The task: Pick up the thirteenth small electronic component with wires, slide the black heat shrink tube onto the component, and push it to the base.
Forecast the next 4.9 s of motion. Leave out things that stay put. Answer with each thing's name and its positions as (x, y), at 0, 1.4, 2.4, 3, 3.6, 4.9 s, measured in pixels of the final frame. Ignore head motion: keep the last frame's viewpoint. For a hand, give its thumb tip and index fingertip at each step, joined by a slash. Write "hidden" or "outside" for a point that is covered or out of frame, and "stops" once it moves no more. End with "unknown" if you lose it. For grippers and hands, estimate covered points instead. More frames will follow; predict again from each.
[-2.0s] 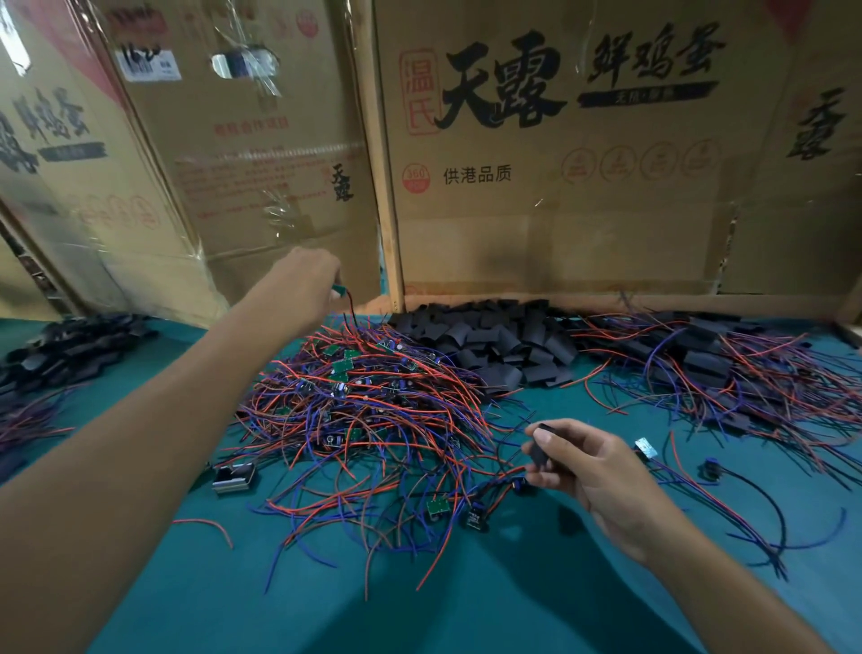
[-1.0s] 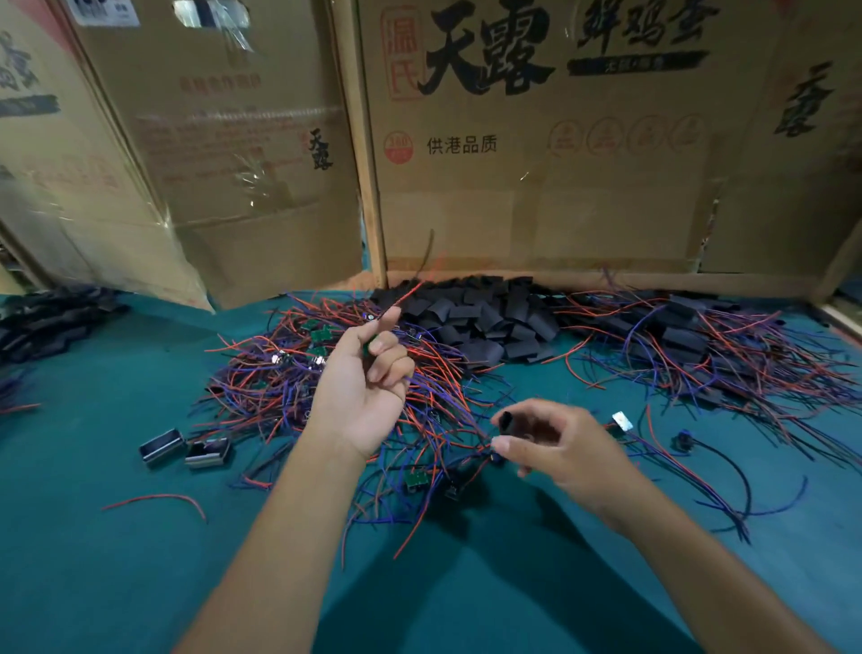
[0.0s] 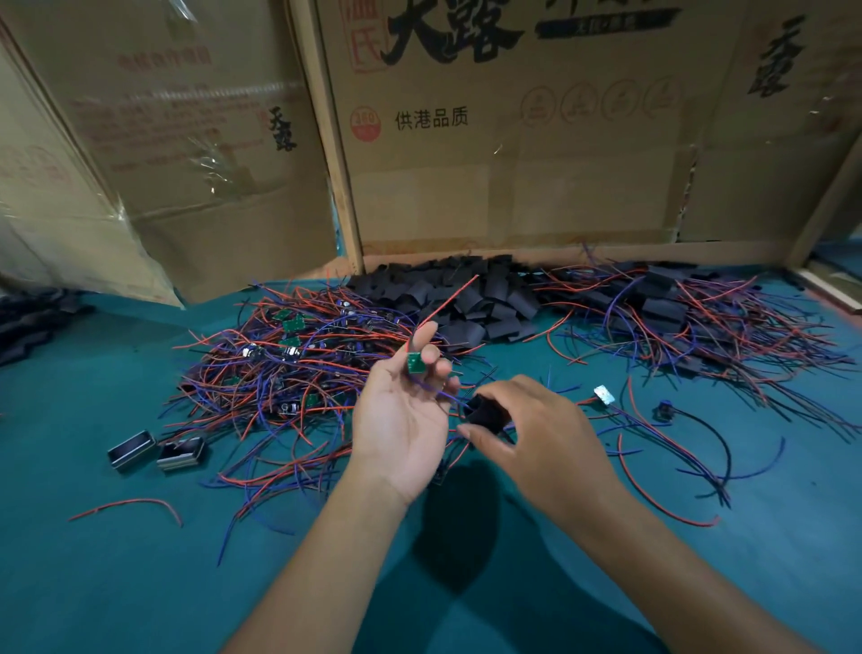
small circuit board with wires: (416, 363) (484, 394) (494, 396) (497, 391) hidden hidden
black heat shrink tube: (488, 413) (510, 398) (515, 398) (511, 398) hidden hidden
left hand: (412, 349)/(439, 327) (480, 369)/(464, 414) (490, 394)/(483, 414) (487, 399)/(479, 413) (477, 394)/(464, 402) (454, 386)/(433, 405)
right hand: (458, 427)/(473, 409) (489, 411)/(497, 381) (492, 411)/(498, 390) (508, 403)/(497, 389) (642, 246)/(650, 219) (466, 331)/(462, 312)

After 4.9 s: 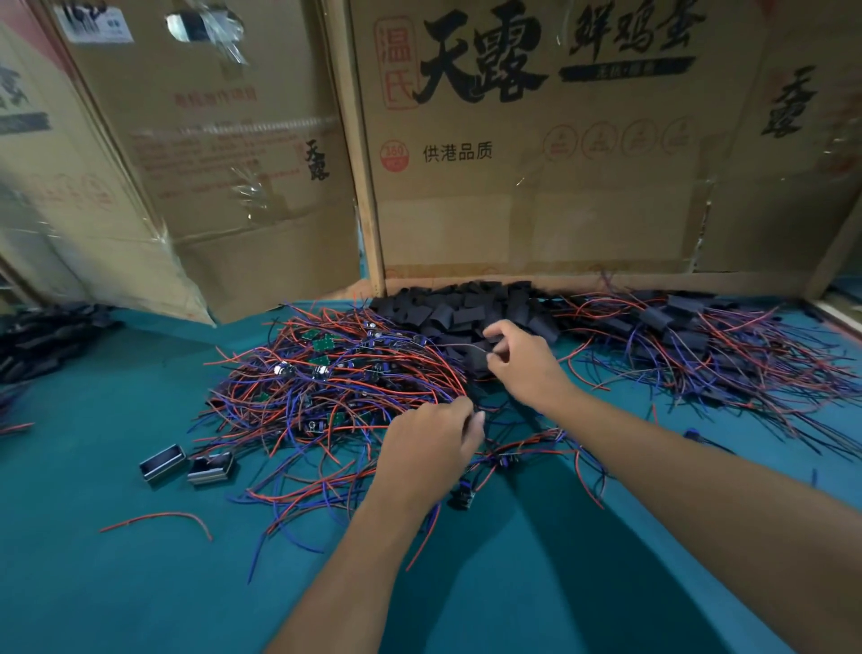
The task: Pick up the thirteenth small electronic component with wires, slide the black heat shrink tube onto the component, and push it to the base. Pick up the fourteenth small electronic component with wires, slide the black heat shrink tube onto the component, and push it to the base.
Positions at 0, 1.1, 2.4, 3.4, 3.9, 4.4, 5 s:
small circuit board with wires: hidden hidden (345, 296) (394, 372) stops
black heat shrink tube: (496, 347) (502, 423) (516, 412) (574, 390) (551, 423) stops
left hand: (483, 409)/(461, 427) (515, 439)/(509, 397) (350, 288)/(357, 282) (399, 358)/(410, 355) (396, 354)/(410, 349) stops
right hand: (489, 355)/(485, 336) (504, 414)/(476, 428) (519, 404)/(494, 409) (559, 402)/(567, 385) (537, 441)/(540, 410) (529, 446)/(534, 414) (543, 431)/(522, 402)

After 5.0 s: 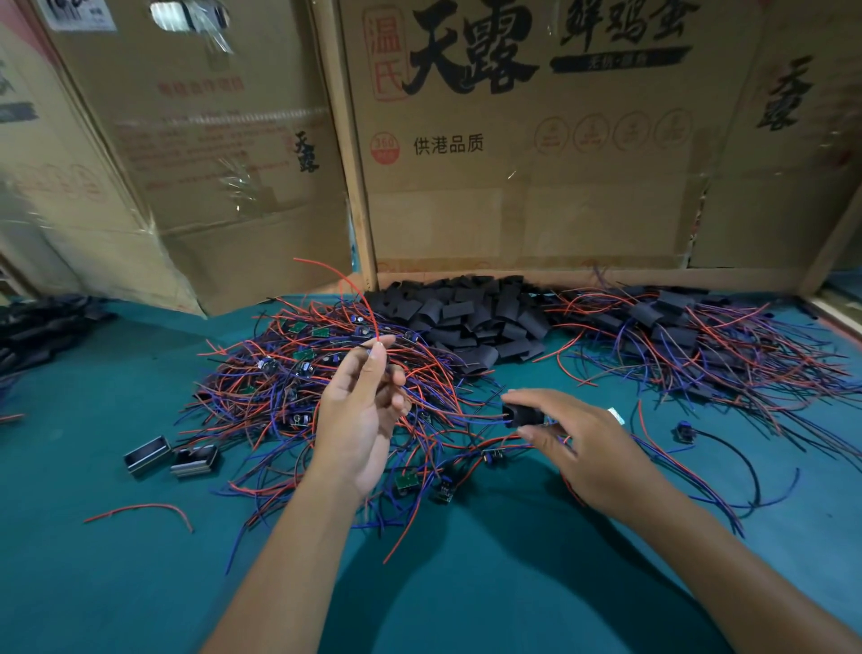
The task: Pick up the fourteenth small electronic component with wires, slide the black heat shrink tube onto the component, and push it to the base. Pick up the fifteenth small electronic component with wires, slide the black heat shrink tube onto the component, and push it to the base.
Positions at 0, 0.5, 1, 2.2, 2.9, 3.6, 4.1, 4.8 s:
small circuit board with wires: (380, 364) (384, 364) (451, 390) (497, 422) hidden hidden hidden hidden
black heat shrink tube: (525, 415) (515, 423) (516, 426) (515, 426) (659, 246) hidden hidden hidden
black heat shrink tube: hidden hidden hidden hidden hidden (514, 326) (509, 426) (528, 421)
left hand: (382, 347)/(396, 340) (386, 349)/(397, 340) (466, 382)/(470, 382) (510, 418)/(491, 415) (486, 414)/(486, 407) (468, 408)/(469, 411) (523, 457)/(507, 397) (390, 323)/(407, 316)
right hand: (524, 426)/(504, 397) (513, 442)/(496, 406) (504, 441)/(511, 416) (507, 436)/(501, 418) (661, 256)/(677, 254) (510, 326)/(516, 325) (511, 410)/(490, 431) (522, 415)/(514, 417)

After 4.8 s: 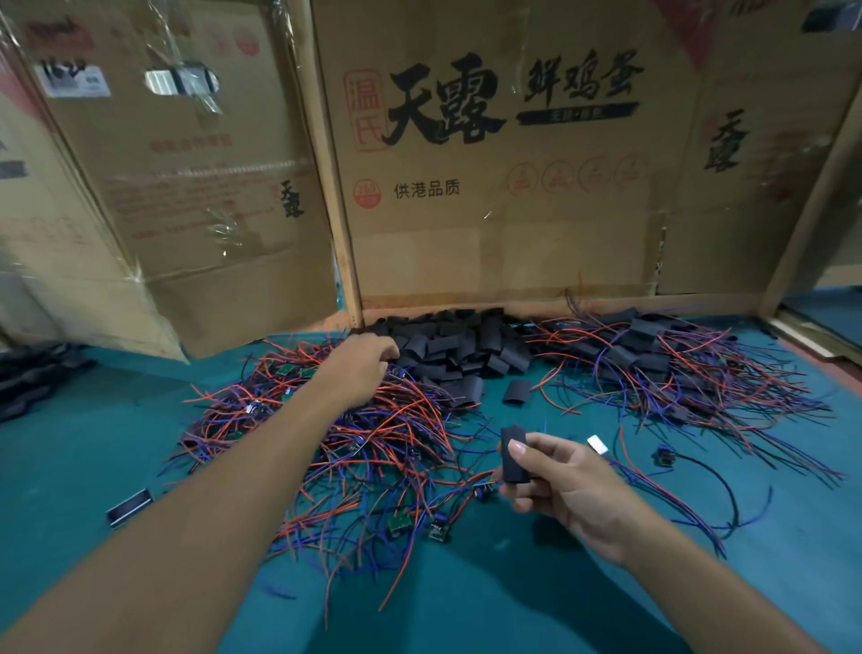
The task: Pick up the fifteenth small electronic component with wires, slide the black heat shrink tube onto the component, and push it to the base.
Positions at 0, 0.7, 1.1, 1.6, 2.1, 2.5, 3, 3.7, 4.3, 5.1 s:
small circuit board with wires: hidden (378, 316) (383, 292) (407, 431) (390, 424) (385, 420) (398, 427) (394, 427) (391, 428) (439, 462)
black heat shrink tube: (515, 454) (528, 442) (534, 438) (548, 422) (539, 422) (539, 417) (542, 417) (544, 421) (544, 423) (507, 454)
left hand: (377, 361)/(394, 353) (390, 317)/(383, 293) (384, 286)/(394, 282) (415, 411)/(416, 416) (400, 403)/(404, 412) (406, 407)/(410, 417) (422, 415)/(420, 427) (414, 416)/(415, 431) (414, 416)/(416, 429) (466, 467)/(462, 436)
right hand: (508, 450)/(501, 450) (526, 434)/(506, 443) (534, 430)/(514, 436) (539, 430)/(537, 415) (520, 447)/(531, 417) (522, 441)/(534, 411) (524, 440)/(538, 409) (525, 442)/(540, 416) (523, 445)/(540, 419) (499, 476)/(494, 431)

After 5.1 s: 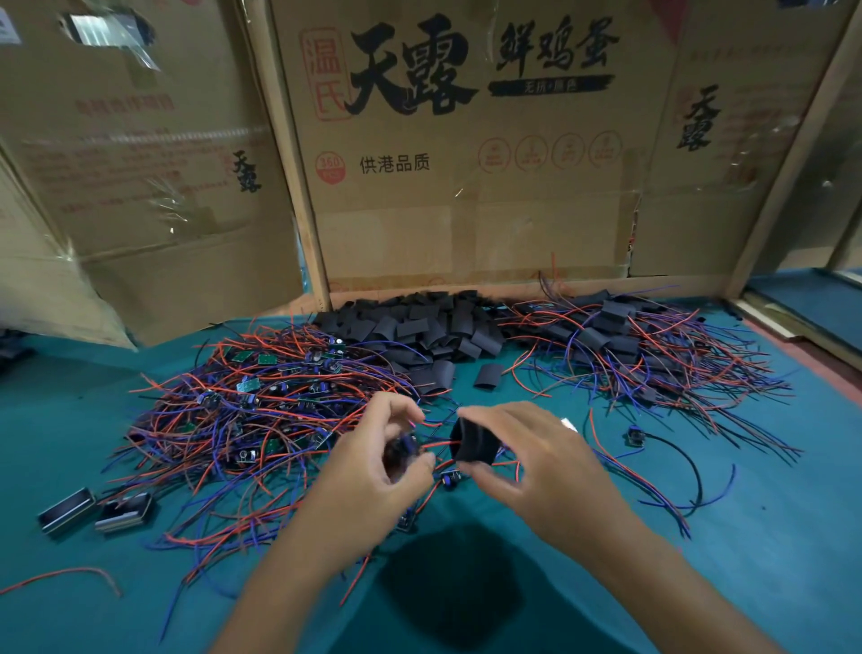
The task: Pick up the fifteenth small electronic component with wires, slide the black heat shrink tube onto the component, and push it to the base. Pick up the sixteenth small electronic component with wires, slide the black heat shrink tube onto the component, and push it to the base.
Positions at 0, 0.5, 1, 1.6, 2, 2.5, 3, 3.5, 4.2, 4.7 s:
small circuit board with wires: (401, 452) (444, 433) (450, 434) hidden hidden hidden hidden hidden hidden hidden
black heat shrink tube: (474, 441) (478, 440) (474, 439) (471, 457) (518, 368) hidden hidden hidden hidden hidden
black heat shrink tube: (488, 376) (488, 376) (488, 376) (488, 376) (488, 376) (485, 371) (483, 366) (431, 459) (452, 437) (448, 434)
left hand: (430, 456)/(425, 424) (443, 442)/(445, 420) (443, 443)/(446, 443) (426, 460)/(461, 456) (371, 409)/(387, 419) (352, 413)/(356, 431) (372, 416)/(371, 413) (448, 479)/(452, 422) (206, 430)/(198, 410) (229, 413)/(225, 395)
right hand: (465, 465)/(461, 418) (463, 463)/(455, 414) (464, 462)/(458, 421) (464, 463)/(459, 442) (513, 374)/(507, 363) (461, 374)/(499, 350) (474, 374)/(486, 360) (443, 450)/(428, 465) (450, 451)/(433, 435) (445, 455)/(435, 443)

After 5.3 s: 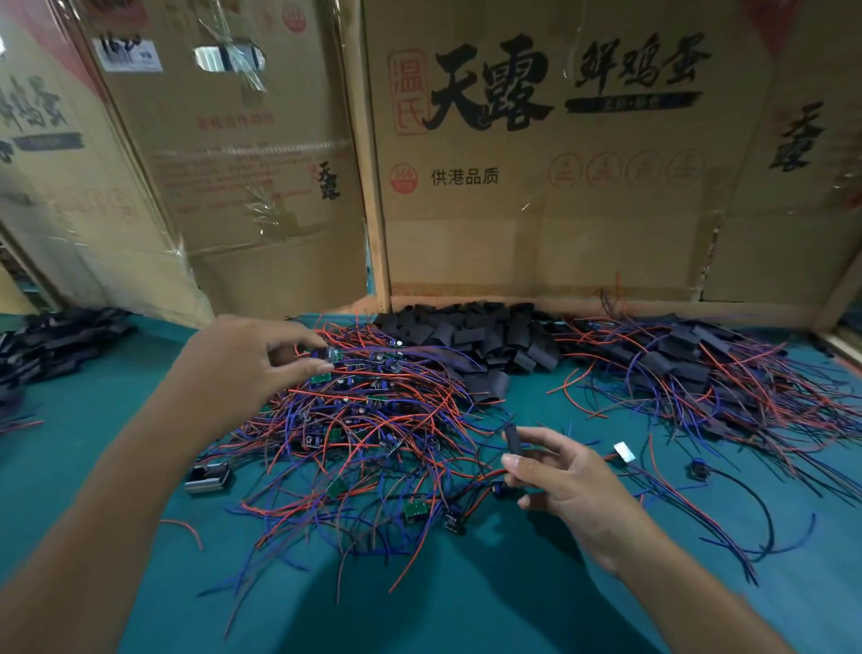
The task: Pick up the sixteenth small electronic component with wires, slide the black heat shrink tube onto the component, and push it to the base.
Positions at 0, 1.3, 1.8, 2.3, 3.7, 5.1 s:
small circuit board with wires: (325, 357) (385, 421) (386, 422) (398, 433) (414, 442) (459, 467)
black heat shrink tube: (513, 442) (535, 443) (534, 443) (540, 440) (531, 440) (498, 471)
left hand: (332, 362)/(326, 353) (384, 438)/(383, 415) (384, 440)/(384, 416) (395, 444)/(399, 424) (415, 451)/(413, 440) (465, 475)/(475, 456)
right hand: (499, 463)/(501, 440) (518, 466)/(526, 438) (517, 467)/(525, 439) (524, 462)/(532, 428) (528, 460)/(514, 421) (491, 493)/(483, 450)

